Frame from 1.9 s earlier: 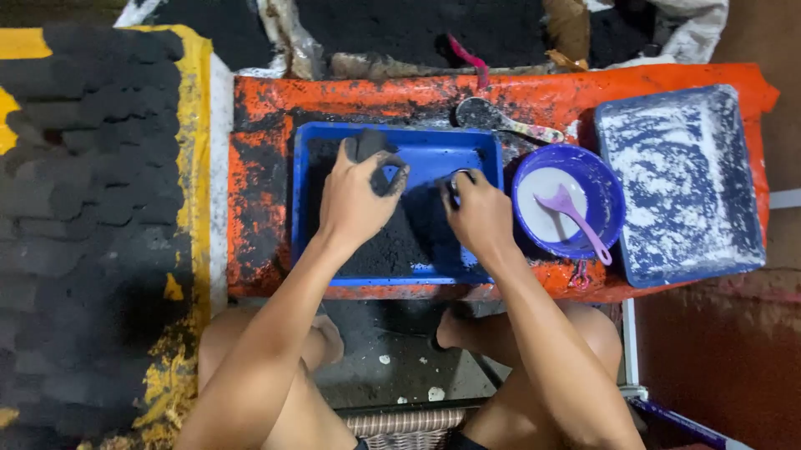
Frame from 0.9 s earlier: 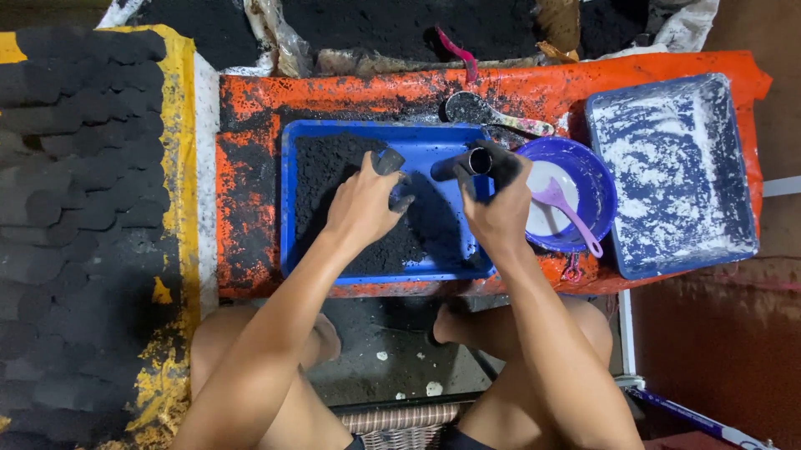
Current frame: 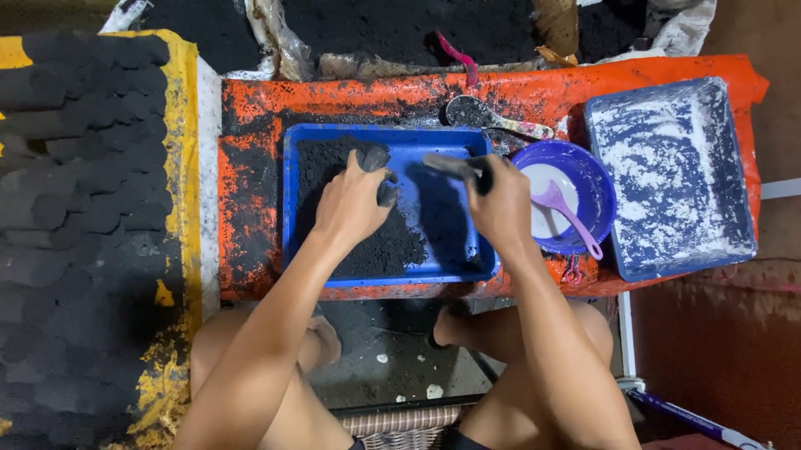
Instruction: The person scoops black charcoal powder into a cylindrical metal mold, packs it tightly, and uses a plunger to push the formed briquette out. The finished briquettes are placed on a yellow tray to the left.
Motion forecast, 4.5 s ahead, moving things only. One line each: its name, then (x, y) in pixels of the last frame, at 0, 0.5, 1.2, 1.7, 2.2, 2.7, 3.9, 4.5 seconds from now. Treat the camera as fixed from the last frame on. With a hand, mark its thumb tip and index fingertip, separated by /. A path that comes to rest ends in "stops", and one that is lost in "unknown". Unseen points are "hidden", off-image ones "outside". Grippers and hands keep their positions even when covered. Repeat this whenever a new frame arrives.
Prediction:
shiny metal cylindrical mold: (451, 166) (456, 168) (452, 203) (419, 192) (426, 200) (347, 134) (401, 173) (408, 173)
black rod plunger: hidden hidden hidden hidden hidden (444, 181) (477, 181) (479, 177)
black charcoal briquette: (373, 157) (357, 152) (404, 170) (403, 152) (406, 158) hidden hidden hidden
left hand: (388, 200)/(383, 187) (374, 190)/(371, 178) (418, 225)/(425, 180) (423, 193)/(425, 166) (425, 205)/(433, 174) (364, 142)/(341, 115) (391, 190)/(398, 158) (395, 189)/(403, 159)
right hand: (464, 177)/(467, 165) (458, 208)/(474, 200) (434, 204)/(458, 189) (401, 247)/(419, 226) (379, 242)/(379, 212) (469, 185)/(474, 181) (513, 193)/(534, 169) (517, 180)/(535, 177)

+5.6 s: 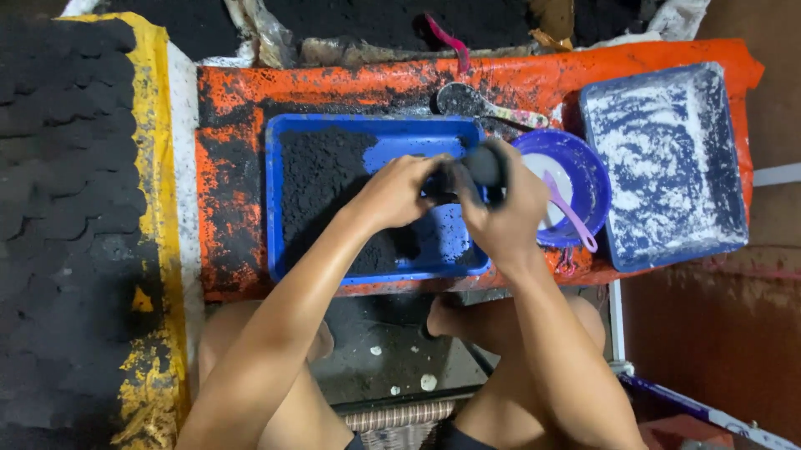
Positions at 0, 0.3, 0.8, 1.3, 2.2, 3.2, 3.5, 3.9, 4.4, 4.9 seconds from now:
shiny metal cylindrical mold: (434, 183) (446, 180) (452, 184) (443, 170) (357, 133) (426, 205) (426, 238) stops
black rod plunger: (473, 169) (478, 165) (489, 163) (476, 145) (362, 98) (428, 159) (445, 175) stops
black charcoal briquette: hidden hidden hidden hidden (430, 185) (440, 173) (449, 169) (410, 186) (384, 198) hidden
left hand: (438, 201)/(454, 170) (435, 204)/(452, 176) (426, 202)/(444, 176) (419, 191)/(436, 150) (368, 149)/(350, 123) (418, 227)/(415, 205) (424, 181)/(423, 185) (399, 156)/(402, 173) (378, 184)/(367, 197) (336, 191)/(338, 180)
right hand: (455, 164)/(482, 142) (453, 166)/(478, 145) (453, 170)/(476, 145) (459, 157)/(483, 116) (422, 196)/(420, 172) (428, 181)/(432, 160) (436, 175)/(443, 156) (398, 202)/(402, 182) (377, 208)/(373, 200) (385, 202)/(385, 209)

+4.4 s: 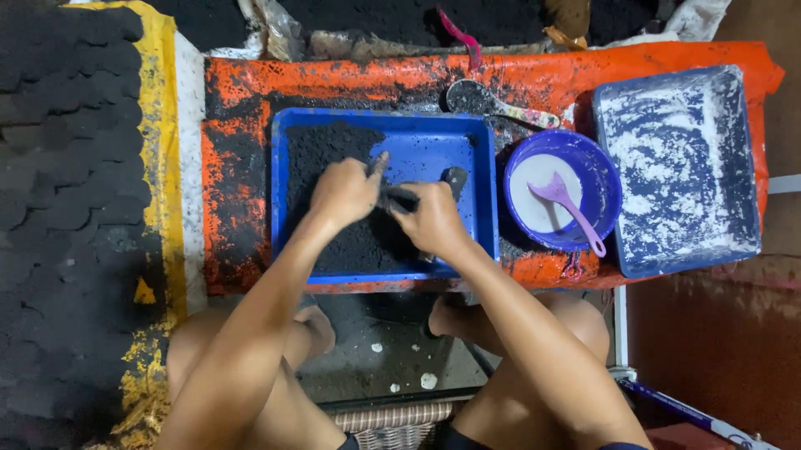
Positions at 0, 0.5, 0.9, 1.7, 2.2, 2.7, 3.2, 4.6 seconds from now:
shiny metal cylindrical mold: (429, 250) (429, 250) (429, 250) (429, 238) (429, 233) (473, 157) (467, 160) (453, 163)
black rod plunger: (453, 183) (453, 183) (453, 183) (453, 183) (447, 179) (487, 132) (470, 140) (489, 154)
left hand: (387, 184)/(375, 196) (343, 190)/(345, 178) (353, 187)/(348, 186) (340, 169)/(335, 177) (334, 184)/(329, 170) (339, 183)/(339, 154) (334, 170)/(332, 140) (430, 181)/(427, 164)
right hand: (384, 208)/(381, 199) (393, 202)/(392, 209) (388, 210)/(393, 221) (401, 222)/(391, 204) (448, 190)/(467, 175) (459, 154)/(492, 103) (448, 163)/(467, 122) (484, 135)/(478, 149)

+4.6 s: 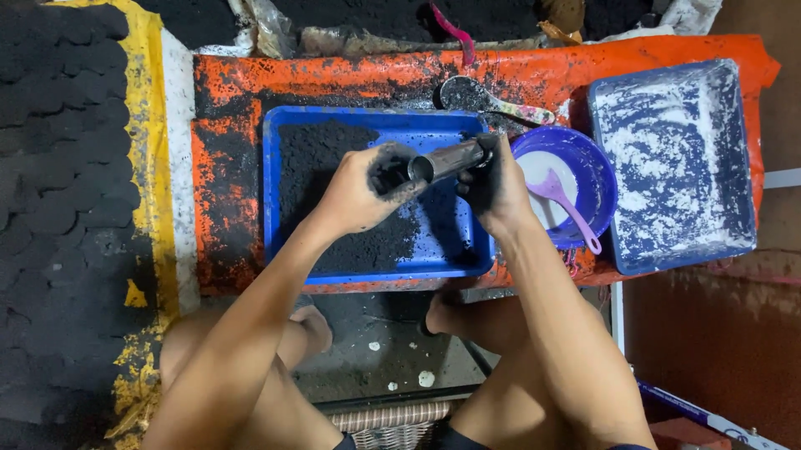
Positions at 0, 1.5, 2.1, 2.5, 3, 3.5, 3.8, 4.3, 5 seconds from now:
shiny metal cylindrical mold: (443, 162) (380, 157) (349, 136) (369, 156) (366, 179) (363, 189) (358, 199) (347, 196) (374, 186)
black rod plunger: (482, 153) (472, 146) (533, 121) (465, 150) (426, 174) stops
left hand: (423, 180)/(420, 163) (355, 180)/(373, 136) (335, 155)/(338, 118) (354, 177)/(362, 133) (355, 191)/(371, 157) (353, 196)/(355, 196) (342, 211)/(340, 213) (331, 210)/(340, 190) (350, 170)/(374, 164)
right hand: (478, 132)/(472, 147) (520, 128)/(516, 135) (594, 103)/(570, 128) (495, 130)/(497, 134) (461, 188)/(470, 167) (405, 194)/(391, 188) (407, 214)/(390, 207) (387, 221)/(372, 209) (404, 205)/(395, 198)

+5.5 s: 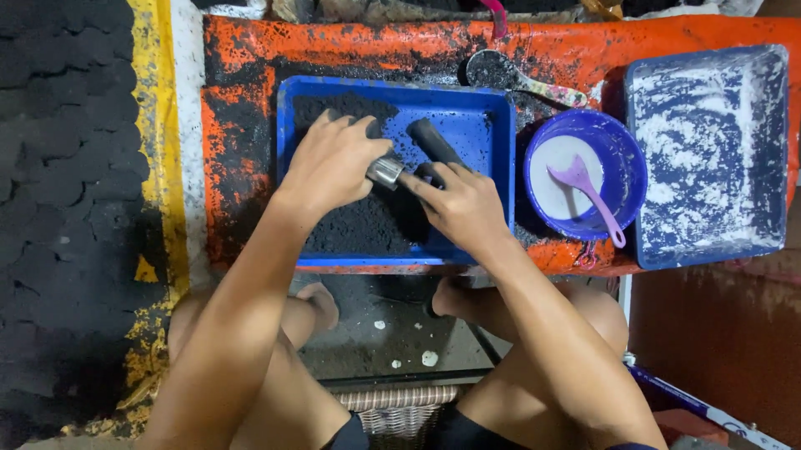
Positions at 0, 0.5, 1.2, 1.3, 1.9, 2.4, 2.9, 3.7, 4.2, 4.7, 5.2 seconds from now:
shiny metal cylindrical mold: (382, 171) (397, 165) (405, 168) (406, 165) (429, 157) (418, 150) (377, 97) (344, 78) (315, 55) (209, 55) (235, 109)
black rod plunger: (441, 151) (441, 151) (441, 151) (441, 151) (441, 151) (441, 151) (441, 151) (467, 140) (470, 113) (393, 95) (402, 115)
left hand: (357, 171)/(382, 158) (370, 158)/(396, 124) (409, 179)/(401, 166) (410, 167)/(403, 158) (408, 168)/(423, 147) (402, 140)/(415, 130) (394, 108)/(371, 88) (368, 88)/(330, 59) (346, 70)/(321, 64) (245, 60)/(144, 36) (256, 120)/(205, 82)
right hand: (423, 183)/(408, 181) (409, 183)/(405, 178) (425, 181)/(423, 182) (424, 178)/(423, 176) (441, 166)/(442, 173) (481, 128)/(475, 143) (464, 198)/(465, 159) (469, 151)/(492, 136) (467, 120)/(494, 117) (429, 102)/(430, 105) (454, 115)/(444, 124)

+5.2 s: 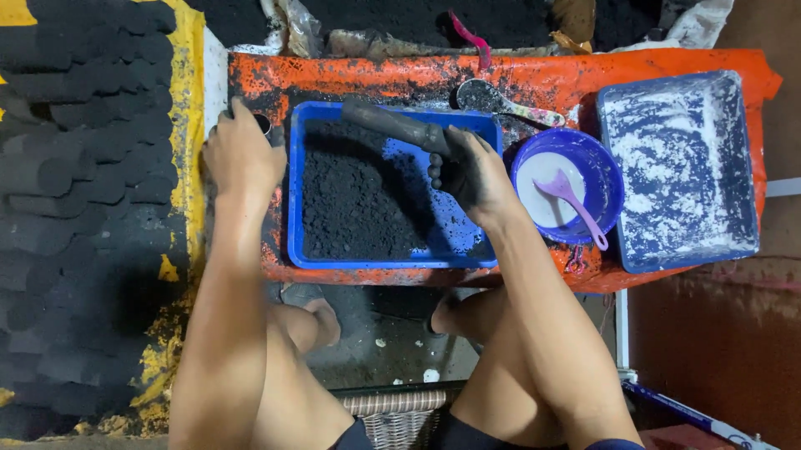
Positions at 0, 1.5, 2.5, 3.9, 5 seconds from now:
shiny metal cylindrical mold: (259, 125) (264, 104) (264, 104) (264, 104) (268, 84)
black rod plunger: (403, 129) (380, 162) (404, 124) (430, 121) (433, 158)
black charcoal briquette: hidden hidden (342, 116) (327, 106) hidden
left hand: (276, 136)/(234, 104) (286, 79)/(304, 97) (370, 97)/(368, 98) (345, 94)/(354, 105) (254, 102)/(247, 102)
right hand: (448, 128)/(439, 137) (427, 188)/(427, 181) (422, 174)/(448, 170) (444, 158)/(463, 149) (445, 201)/(453, 162)

